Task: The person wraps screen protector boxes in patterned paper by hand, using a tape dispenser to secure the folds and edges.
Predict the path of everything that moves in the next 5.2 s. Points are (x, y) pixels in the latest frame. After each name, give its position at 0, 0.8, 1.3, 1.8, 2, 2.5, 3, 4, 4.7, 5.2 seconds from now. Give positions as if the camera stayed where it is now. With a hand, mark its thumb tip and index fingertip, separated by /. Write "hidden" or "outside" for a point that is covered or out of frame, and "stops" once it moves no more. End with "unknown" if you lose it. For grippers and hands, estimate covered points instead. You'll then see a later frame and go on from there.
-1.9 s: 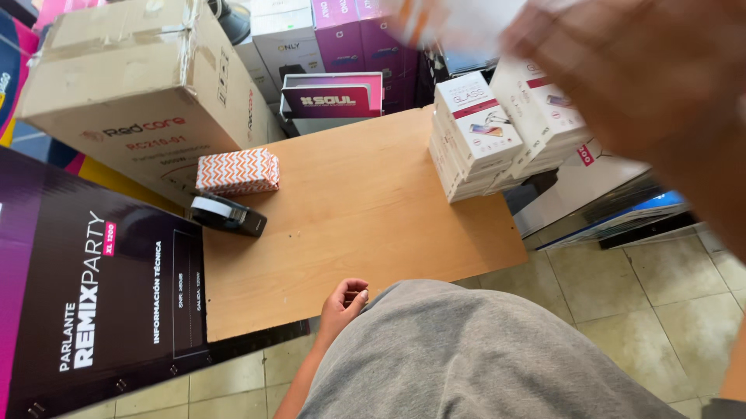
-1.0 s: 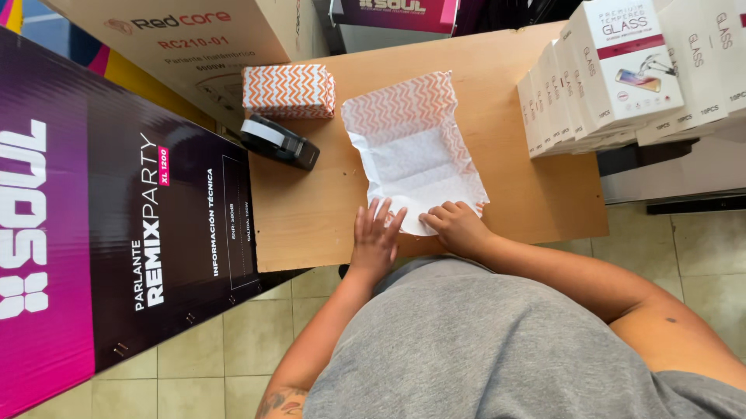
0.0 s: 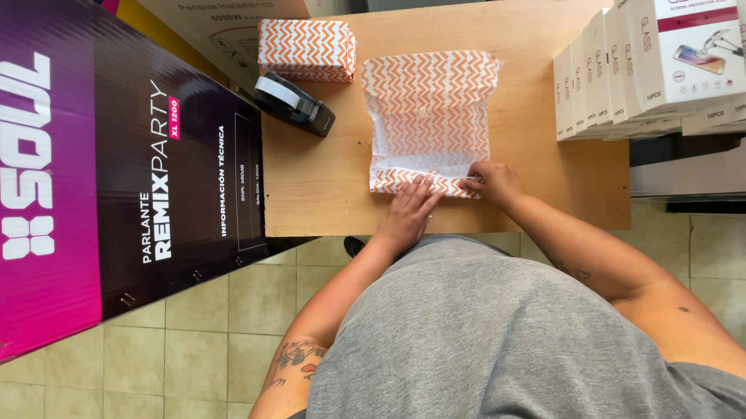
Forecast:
right hand: (462, 183)/(469, 177) (458, 177)/(470, 172) (458, 177)/(472, 169) (467, 179)/(485, 164) (466, 179)/(486, 164) (443, 196)/(429, 193) (488, 201)/(466, 193) (474, 203)/(458, 193) (478, 221)/(459, 200) (464, 211)/(445, 191)

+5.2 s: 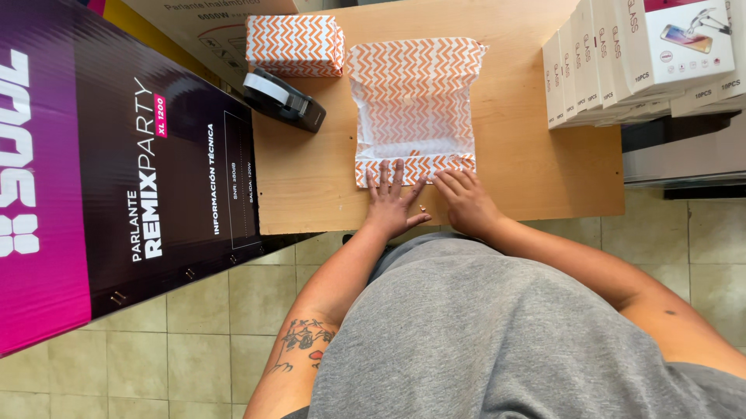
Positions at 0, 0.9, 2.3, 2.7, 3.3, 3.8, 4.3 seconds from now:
orange zigzag wrapping paper: (415, 113) (425, 134) (430, 128) (432, 141) (428, 141) stops
white screen protector box: (683, 37) (683, 37) (451, 152) (427, 172) stops
left hand: (431, 217)/(426, 176) (377, 211)/(349, 181) (416, 206)/(417, 201) (404, 203)/(402, 201) (403, 178)/(396, 173) (399, 180)/(390, 172) (402, 191)/(394, 158)
right hand: (458, 204)/(438, 185) (493, 179)/(475, 160) (485, 186)/(468, 137) (452, 203)/(431, 164) (452, 194)/(441, 151) (451, 192)/(449, 148) (455, 190)/(451, 155)

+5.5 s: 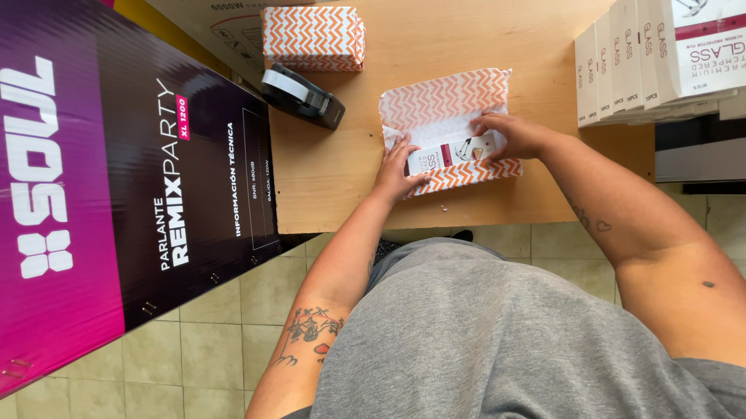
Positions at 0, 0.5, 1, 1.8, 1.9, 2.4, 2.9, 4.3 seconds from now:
orange zigzag wrapping paper: (450, 130) (450, 132) (453, 130) (476, 110) (477, 109) (475, 118) (454, 127) (448, 130)
white screen protector box: (451, 155) (453, 156) (441, 163) stops
left hand: (431, 178)/(420, 148) (434, 181)/(422, 151) (435, 181)/(423, 152) (450, 179)/(434, 140) (449, 178)/(437, 147) (448, 180)/(434, 145) (438, 182)/(428, 150) (432, 183)/(422, 152)
right hand: (487, 165)/(477, 136) (489, 162)/(479, 138) (403, 126)/(401, 115) (341, 92)/(351, 97) (344, 96)/(355, 97) (360, 117)/(367, 115) (434, 153)/(435, 150) (461, 164)/(465, 162)

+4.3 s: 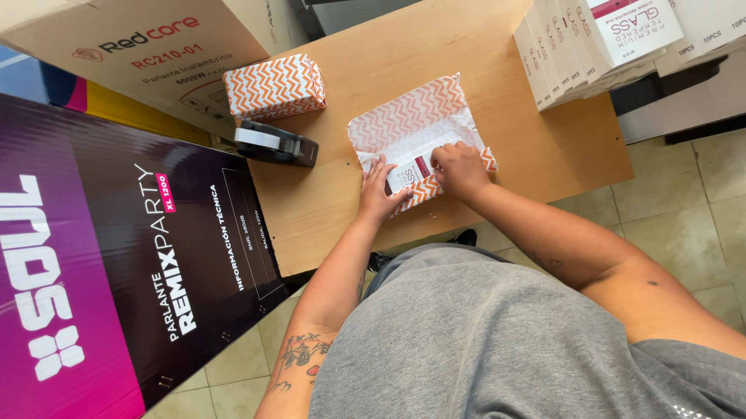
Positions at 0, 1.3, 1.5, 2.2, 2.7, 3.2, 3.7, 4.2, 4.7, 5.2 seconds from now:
orange zigzag wrapping paper: (417, 140) (429, 173) (432, 173) (440, 165) (438, 165) (436, 155) (428, 141) (429, 142) (434, 145) (430, 150)
white screen protector box: (417, 172) (428, 198) (427, 197) hidden hidden (429, 170) (428, 165) stops
left hand: (414, 192)/(398, 166) (402, 152)/(388, 129) (405, 151)/(400, 142) (434, 180)/(435, 184) (386, 173)/(393, 170) (383, 138)/(391, 133) (391, 130)/(395, 115) (398, 116)/(393, 92) (399, 113)/(392, 99) (383, 124)/(384, 127)
right hand: (438, 169)/(441, 165) (455, 223)/(433, 195) (456, 221)/(433, 193) (437, 185)/(454, 179) (441, 184)/(446, 175) (444, 193)/(436, 167) (439, 196)/(435, 152) (433, 105)/(423, 78) (443, 96)/(443, 92) (446, 101)/(446, 105)

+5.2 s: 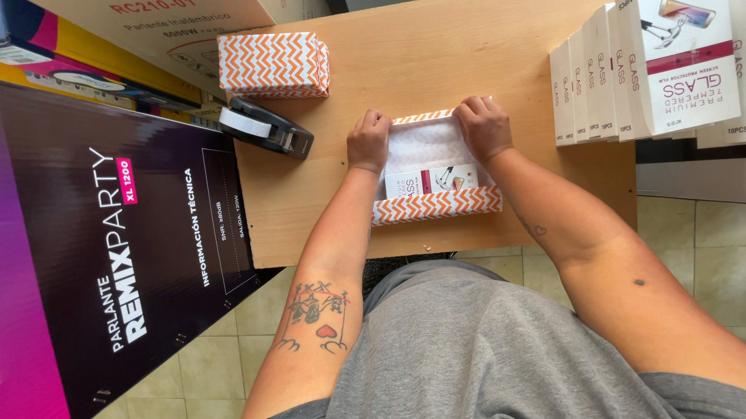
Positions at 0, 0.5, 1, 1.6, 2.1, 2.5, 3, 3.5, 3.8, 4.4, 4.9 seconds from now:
left hand: (386, 121)/(387, 125) (378, 134)/(383, 125) (387, 150)/(379, 127) (386, 146)/(376, 125) (379, 140)/(384, 124) (378, 139)/(384, 124) (379, 140)/(392, 119) (378, 143)/(393, 122) stops
right hand: (459, 111)/(459, 115) (458, 129)/(450, 124) (459, 133)/(450, 124) (467, 134)/(449, 110) (441, 123)/(428, 118) (432, 121)/(422, 121) (431, 123)/(419, 121) (423, 135)/(400, 120) (453, 131)/(433, 111) (481, 116)/(472, 86) (383, 155)/(374, 119)

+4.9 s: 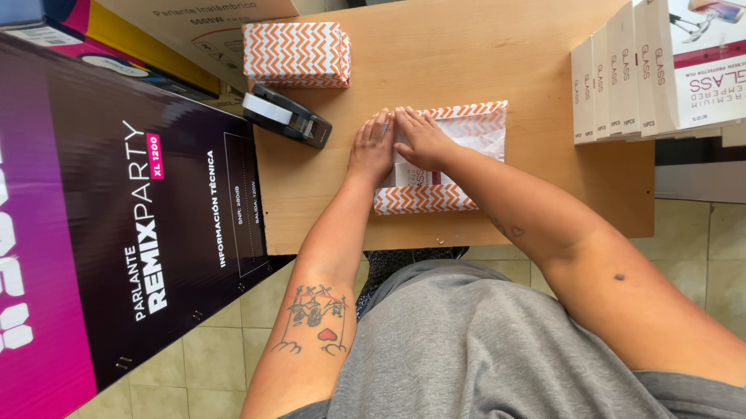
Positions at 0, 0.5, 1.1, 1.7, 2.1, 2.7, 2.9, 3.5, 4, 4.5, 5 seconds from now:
orange zigzag wrapping paper: (443, 157) (447, 157) (450, 155) (449, 152) (445, 153) (447, 165) (444, 167) (440, 166) (431, 145) (433, 154) (421, 162)
white screen protector box: (429, 176) (429, 176) (440, 183) (441, 187) (443, 183) hidden hidden hidden hidden hidden hidden
left hand: (392, 142)/(395, 116) (400, 142)/(394, 111) (432, 143)/(441, 120) (439, 113)/(443, 106) (433, 108)/(430, 101) (442, 153)/(437, 150) (432, 162)/(437, 153) (427, 188)/(434, 160) (431, 177)/(429, 170) (405, 182)/(391, 156) (405, 194)/(397, 169)
right hand: (401, 149)/(393, 113) (464, 139)/(486, 105) (432, 208)/(436, 154) (450, 217)/(436, 167) (452, 213)/(439, 170) (444, 187)/(442, 167) (443, 187)/(440, 168) (444, 180)/(452, 144) (439, 158)/(439, 156) (447, 162)/(444, 143) (423, 172)/(419, 153)

